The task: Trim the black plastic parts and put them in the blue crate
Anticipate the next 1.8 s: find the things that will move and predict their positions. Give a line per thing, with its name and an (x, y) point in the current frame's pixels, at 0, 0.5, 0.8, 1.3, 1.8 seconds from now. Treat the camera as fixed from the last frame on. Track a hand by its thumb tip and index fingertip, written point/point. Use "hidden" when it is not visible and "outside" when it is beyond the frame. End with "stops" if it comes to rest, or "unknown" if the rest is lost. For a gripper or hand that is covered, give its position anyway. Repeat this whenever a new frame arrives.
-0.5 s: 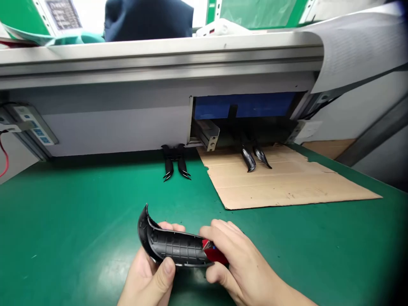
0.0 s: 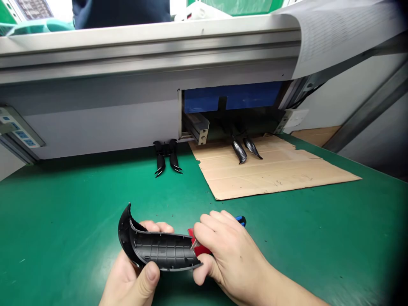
blue utility knife: (222, 231) (214, 255) (211, 250) (226, 243) (228, 256)
curved black plastic part: (161, 251) (162, 252) (157, 256) (164, 268) (168, 280)
curved black plastic part: (126, 240) (125, 242) (156, 233) (161, 241) (164, 252)
left hand: (155, 253)/(155, 227) (157, 259)/(152, 232) (145, 236)/(151, 218) (153, 251)/(155, 228) (159, 262)/(154, 234)
right hand: (202, 274)/(208, 253) (206, 281)/(216, 268) (189, 287)/(195, 267) (178, 274)/(174, 249) (164, 274)/(172, 260)

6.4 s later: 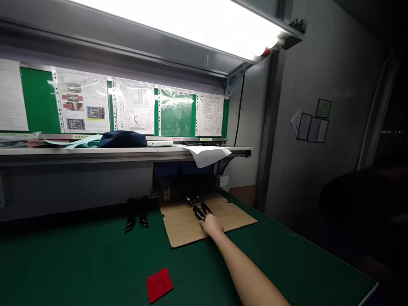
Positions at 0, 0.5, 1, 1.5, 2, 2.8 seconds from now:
red square pad: (159, 284) (159, 284) (159, 284) (144, 268) stops
black plastic sprue with molded parts: (200, 208) (137, 235) (98, 271) (107, 283) (113, 289) (114, 289)
right hand: (202, 220)/(206, 222) (168, 283)/(164, 275) (164, 280)/(156, 257) (134, 262)/(131, 248) (133, 271)/(125, 264) (132, 273)/(124, 271)

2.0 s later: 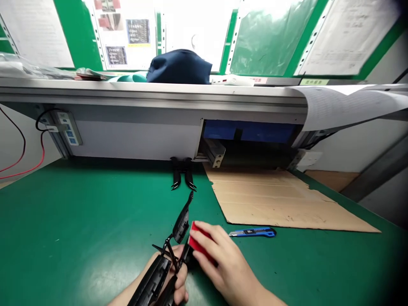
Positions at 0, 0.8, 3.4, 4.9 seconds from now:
black plastic sprue with molded parts: (171, 253) (172, 254) (195, 235) hidden
left hand: (182, 245)/(192, 260) (183, 245)/(188, 263) (191, 252)/(188, 260) unknown
right hand: (202, 258)/(188, 243) (202, 261)/(189, 252) (208, 256)/(211, 237) unknown

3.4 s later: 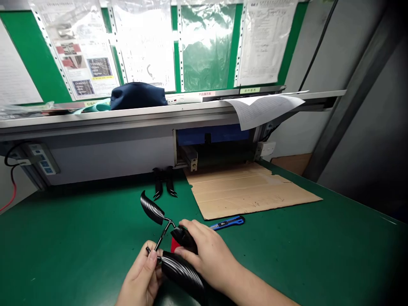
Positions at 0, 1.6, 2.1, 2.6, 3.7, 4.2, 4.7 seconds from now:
blue utility knife: (228, 223) (228, 223) (228, 223) (228, 223) (207, 230) (212, 234) (196, 249)
black plastic sprue with molded parts: (166, 234) hidden outside hidden hidden hidden hidden
pair of curved black plastic parts: hidden hidden hidden (159, 264) (163, 274) (164, 282) (163, 278)

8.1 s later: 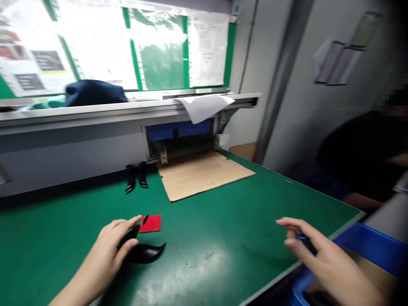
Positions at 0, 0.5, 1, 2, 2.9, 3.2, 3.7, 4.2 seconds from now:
blue utility knife: (306, 242) (145, 206) (160, 205) (166, 213) (154, 212) (158, 212) (165, 215) (146, 229)
curved black plastic part: (131, 235) (118, 231) (124, 242) (97, 251) (101, 251) (100, 252) (99, 251) (109, 261)
curved black plastic part: (147, 252) (147, 252) (147, 252) (132, 250) (116, 227) (115, 230) (118, 232) (120, 234)
left hand: (133, 238)/(136, 218) (99, 228)/(105, 216) (108, 231)/(109, 225) (99, 223)/(106, 227) (109, 228)/(115, 218) (109, 230)/(115, 221) (109, 234)/(115, 224) (106, 234)/(113, 223)
right hand: (282, 233)/(279, 223) (123, 226)/(134, 221) (134, 220)/(149, 229) (156, 236)/(150, 237) (130, 229)/(133, 227) (131, 226)/(141, 231) (131, 237)/(146, 237) (128, 242)/(151, 236)

